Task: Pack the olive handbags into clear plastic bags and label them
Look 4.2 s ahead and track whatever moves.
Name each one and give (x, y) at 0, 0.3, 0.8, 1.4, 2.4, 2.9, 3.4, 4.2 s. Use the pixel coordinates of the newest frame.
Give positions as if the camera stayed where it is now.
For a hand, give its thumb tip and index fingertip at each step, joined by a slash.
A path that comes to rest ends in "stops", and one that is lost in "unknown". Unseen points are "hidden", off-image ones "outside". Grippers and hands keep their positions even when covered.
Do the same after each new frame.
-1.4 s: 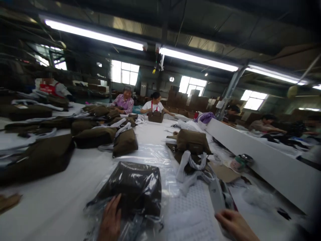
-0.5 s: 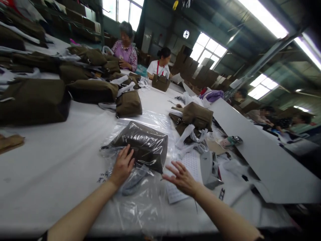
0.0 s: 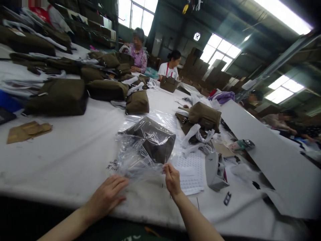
olive handbag wrapped in clear plastic: (147, 144) (144, 152) (140, 152) (140, 150) (137, 145) hidden hidden (137, 147)
left hand: (123, 197)/(128, 182) (108, 177)/(110, 179) (137, 162)/(138, 159) (125, 146)/(126, 141) (135, 159)/(136, 147) unknown
right hand: (167, 167)/(163, 170) (165, 173)/(161, 173) (159, 177)/(160, 172) (155, 165)/(153, 171) (222, 169)/(223, 168) (233, 176)/(232, 177) (209, 173)/(210, 178) (158, 138)/(165, 129)

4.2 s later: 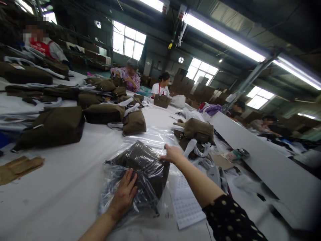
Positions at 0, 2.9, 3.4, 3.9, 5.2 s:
olive handbag: (134, 123) (133, 124) (122, 125) (128, 142) (134, 169)
left hand: (133, 188)/(135, 175) (114, 122)/(113, 124) (135, 89)/(132, 93) (134, 114)/(134, 114) (111, 180)/(112, 172)

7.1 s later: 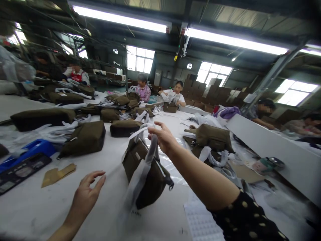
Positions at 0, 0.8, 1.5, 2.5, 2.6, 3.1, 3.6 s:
olive handbag: (145, 173) (150, 197) (154, 217) (154, 196) (154, 195) (154, 188) (154, 188)
right hand: (148, 130)/(154, 124) (201, 221)/(199, 213) (182, 223)/(186, 210) (161, 197)/(164, 176) (163, 198)/(166, 177) (171, 167)/(164, 160) (180, 163)/(180, 164)

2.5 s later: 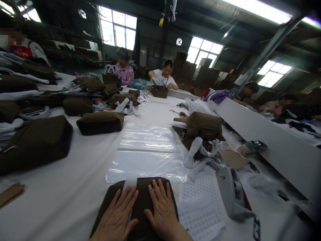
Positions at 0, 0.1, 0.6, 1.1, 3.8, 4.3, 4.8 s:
olive handbag: (138, 209) (137, 209) (138, 200) (138, 200) (133, 222) (137, 224) (143, 228)
clear plastic bag: (146, 163) (146, 163) (145, 162) (148, 162) (135, 208) (140, 217) (147, 232)
left hand: (136, 222)/(140, 197) (130, 222)/(137, 199) (131, 176)/(132, 171) unknown
right hand: (145, 215)/(148, 188) (147, 218)/(151, 190) (159, 168)/(150, 161) (169, 163)/(169, 164) (192, 235)/(180, 217) unknown

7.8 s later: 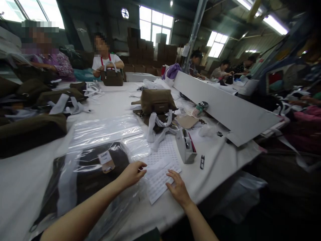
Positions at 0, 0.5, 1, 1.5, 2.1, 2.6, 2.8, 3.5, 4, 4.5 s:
sheet of sticker labels: (161, 181) (164, 179) (164, 176) stops
left hand: (146, 171)/(147, 168) (155, 177)/(151, 176) unknown
right hand: (170, 183)/(167, 175) (171, 182)/(170, 177) (162, 177)/(162, 174) (179, 173)/(177, 172) (181, 168)/(180, 167) (183, 167)/(182, 167) (184, 165)/(183, 163) (179, 164)/(179, 160) (181, 164)/(180, 164) (180, 163)/(181, 165)

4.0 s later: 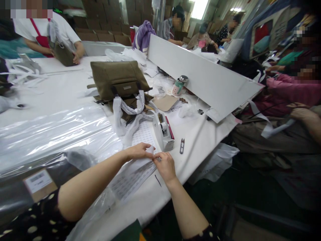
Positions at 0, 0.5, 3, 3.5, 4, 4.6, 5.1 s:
olive handbag: (33, 187) (33, 187) hidden outside outside outside (32, 199)
clear plastic bag: (40, 195) (40, 195) hidden outside outside hidden (29, 230)
left hand: (155, 157)/(155, 152) (149, 152)/(148, 146) unknown

